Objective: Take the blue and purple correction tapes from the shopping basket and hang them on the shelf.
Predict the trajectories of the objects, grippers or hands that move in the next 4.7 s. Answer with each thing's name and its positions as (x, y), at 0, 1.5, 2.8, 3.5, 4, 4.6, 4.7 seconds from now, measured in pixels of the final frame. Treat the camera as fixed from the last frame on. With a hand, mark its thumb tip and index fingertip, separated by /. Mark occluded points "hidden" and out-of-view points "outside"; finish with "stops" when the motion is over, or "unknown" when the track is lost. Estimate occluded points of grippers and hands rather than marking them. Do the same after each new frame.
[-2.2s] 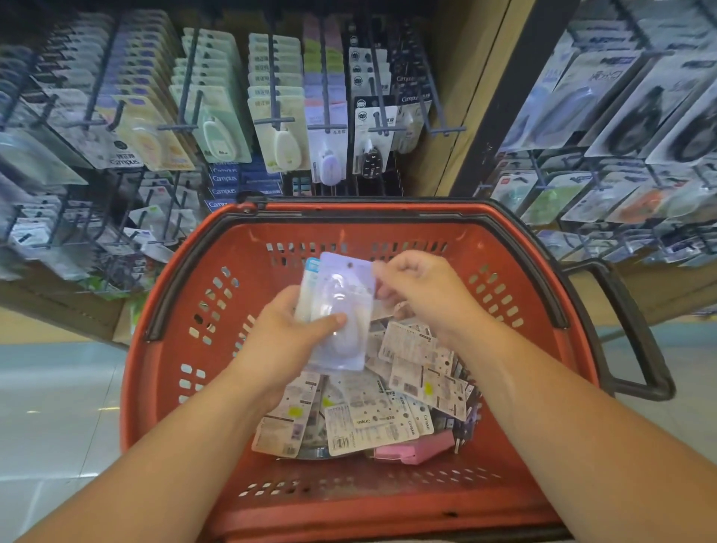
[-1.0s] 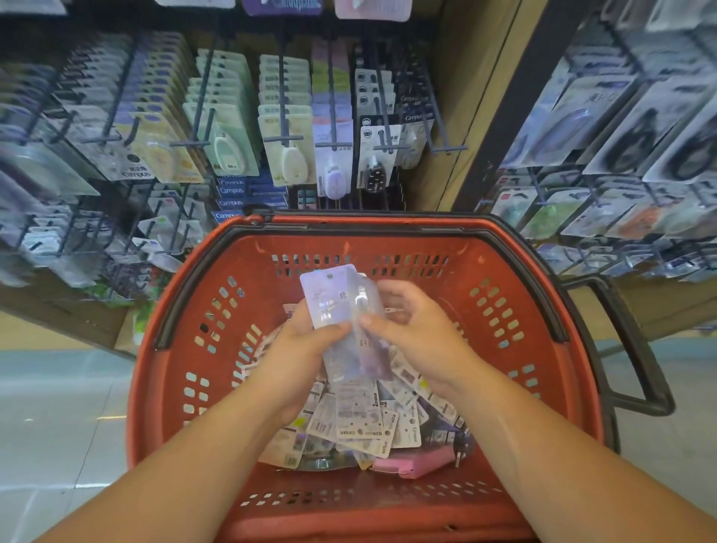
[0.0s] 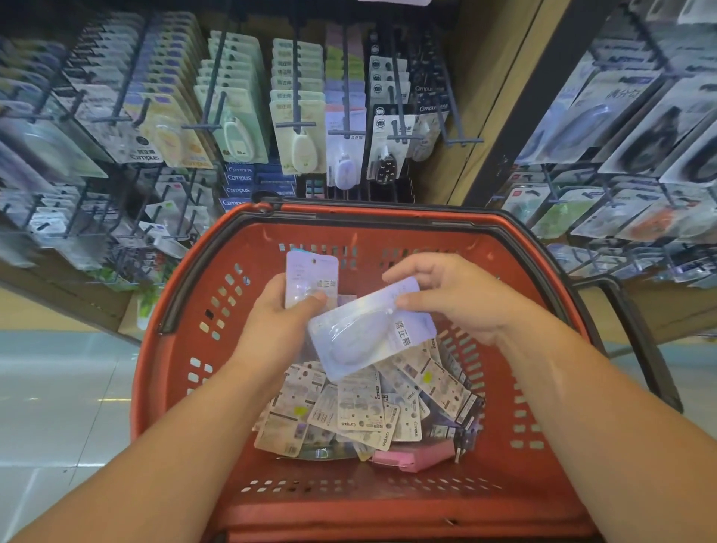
purple correction tape pack: (313, 282) (300, 300) (265, 290) (271, 293) (262, 291) (271, 284) (273, 285)
purple correction tape pack: (371, 328) (335, 322) (280, 287) (284, 290) (275, 288) (283, 278) (285, 278)
purple correction tape pack: hidden hidden (395, 300) (334, 318) (327, 314) (334, 301) (332, 302)
purple correction tape pack: hidden hidden (421, 337) (421, 337) (405, 307) (368, 285) (364, 289)
blue correction tape pack: hidden (387, 310) (316, 311) (304, 295) (295, 289) (296, 272) (297, 272)
left hand: (318, 290)/(321, 277) (349, 320)/(340, 292) (325, 304)/(306, 287) (335, 314)/(313, 292) (327, 309)/(294, 288) (337, 301)/(320, 272) (336, 301)/(325, 272)
right hand: (397, 304)/(387, 286) (403, 292)/(401, 311) (403, 269)/(404, 271) (398, 275)/(400, 288) (411, 299)/(415, 308) (364, 290)/(377, 262) (362, 293)/(384, 245)

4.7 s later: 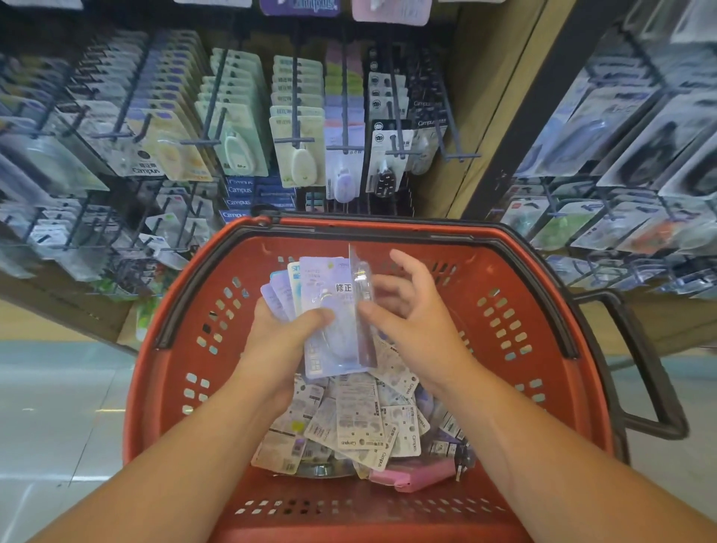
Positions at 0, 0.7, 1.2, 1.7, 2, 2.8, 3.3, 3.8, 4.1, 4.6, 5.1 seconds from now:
purple correction tape pack: (330, 317) (326, 321) (254, 282) (28, 255) outside hidden hidden hidden hidden hidden hidden
purple correction tape pack: (362, 305) (373, 303) (395, 210) (298, 195) outside hidden hidden hidden hidden hidden hidden
left hand: (334, 316)/(324, 286) (361, 333)/(357, 290) (271, 279)/(251, 249) (42, 262)/(3, 198) outside unknown
right hand: (360, 307)/(382, 259) (359, 308)/(375, 271) (392, 247)/(400, 224) (317, 141)/(293, 133) (84, 130)/(33, 116) unknown

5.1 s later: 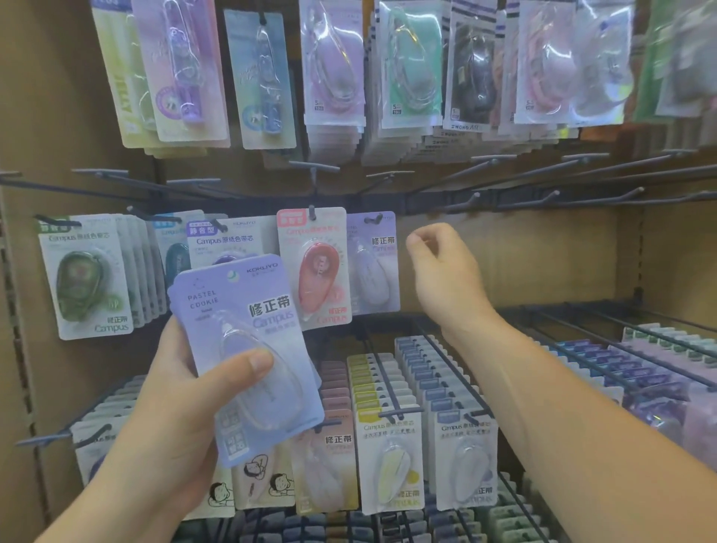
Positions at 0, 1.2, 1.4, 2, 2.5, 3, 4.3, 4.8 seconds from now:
purple correction tape pack: (249, 356) (298, 308) (295, 310) (287, 302) (281, 312) (300, 321) (408, 276) (382, 261)
metal display hook: (389, 177) (386, 174) (382, 174) (387, 156) (402, 165) (413, 176) stops
left hand: (271, 370)/(250, 290) (320, 313)/(282, 251) (317, 315)/(278, 255) (314, 308)/(277, 248) (299, 319)/(267, 255) (317, 330)/(298, 264) (307, 324)/(279, 275) (306, 329)/(275, 280)
right hand: (413, 231)/(408, 239) (388, 164)/(373, 171) (388, 166)/(367, 177) (372, 164)/(376, 179) (385, 170)/(388, 183) (341, 282)/(349, 281) (416, 289)/(420, 278) (389, 272)/(399, 268)

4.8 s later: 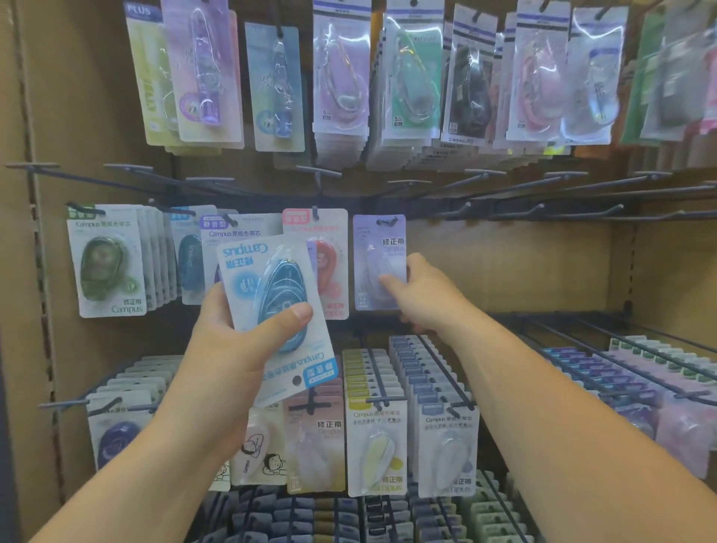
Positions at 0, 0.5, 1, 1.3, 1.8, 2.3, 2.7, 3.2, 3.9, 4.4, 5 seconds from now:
purple correction tape pack: hidden hidden hidden hidden hidden hidden hidden hidden hidden outside (189, 346)
purple correction tape pack: hidden hidden (133, 397) outside outside outside outside outside outside outside (132, 307)
blue correction tape pack: (277, 317) (287, 307) (215, 318) (126, 323) (87, 307) (170, 275) (176, 254) (188, 265) (184, 256) (189, 252) (189, 252)
blue correction tape pack: hidden hidden hidden hidden hidden hidden hidden hidden hidden outside (178, 269)
left hand: (303, 316)/(279, 273) (309, 299)/(303, 265) (244, 326)/(210, 288) (108, 341)/(118, 296) outside/(30, 293) outside outside outside outside/(18, 300) (33, 365)/(42, 300) (214, 355)/(197, 292)
right hand: (385, 272)/(396, 269) (293, 342)/(328, 298) (195, 365)/(240, 329) (118, 376)/(153, 326) (112, 342)/(118, 322) (165, 220)/(154, 226) (171, 184)/(171, 211) (175, 200)/(188, 225) (175, 290)/(176, 231) (16, 332)/(45, 321) (256, 307)/(264, 299)

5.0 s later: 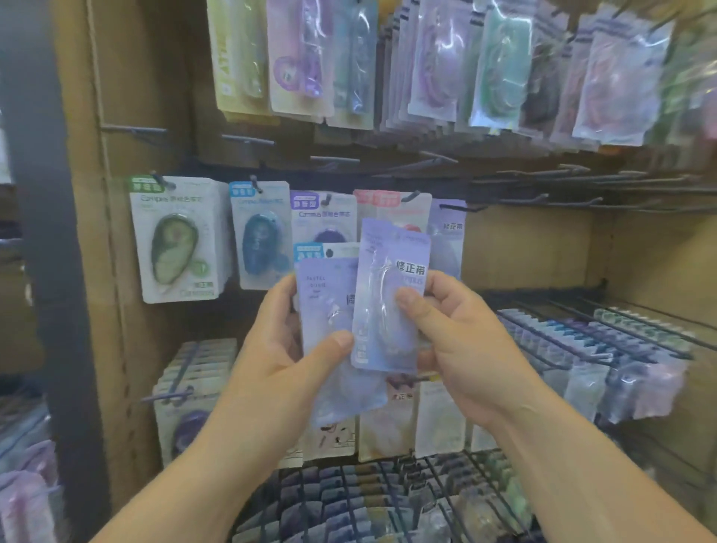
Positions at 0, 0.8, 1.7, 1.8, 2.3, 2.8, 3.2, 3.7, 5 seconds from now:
purple correction tape pack: (333, 330) (422, 314) (430, 318) (437, 317) (445, 281) (469, 263) (483, 253) (493, 249) (456, 251)
purple correction tape pack: (390, 297) (522, 262) (589, 250) (589, 250) (589, 250) (589, 250) (589, 250) (589, 250) hidden
blue correction tape pack: (314, 253) (392, 287) (397, 282) (405, 285) (364, 296) (275, 242) (276, 242) (266, 241) (265, 242)
left hand: (361, 338)/(332, 277) (426, 319)/(389, 278) (425, 307)/(401, 276) (434, 311)/(408, 276) (348, 305)/(345, 274) (254, 244)/(263, 236) (263, 246)/(261, 232) (253, 252)/(248, 236) (247, 305)/(206, 263)
right hand: (402, 291)/(383, 282) (487, 248)/(478, 246) (463, 298)/(439, 290) (453, 314)/(436, 295) (450, 291)/(451, 263) (474, 269)/(474, 252) (488, 258)/(488, 246) (499, 252)/(495, 243) (502, 277)/(511, 273)

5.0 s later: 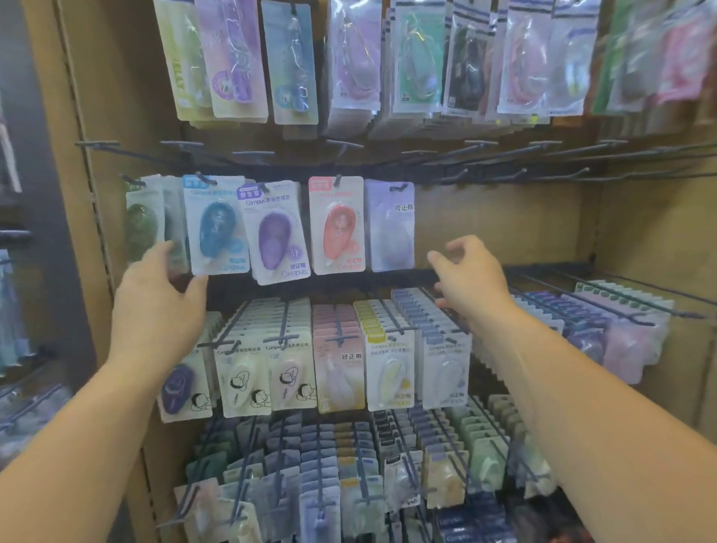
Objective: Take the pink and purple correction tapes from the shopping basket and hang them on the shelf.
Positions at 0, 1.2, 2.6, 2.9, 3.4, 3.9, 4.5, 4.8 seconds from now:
left hand: (202, 275)/(172, 244) outside outside outside outside outside outside outside
right hand: (433, 248)/(445, 245) outside outside outside outside outside outside outside

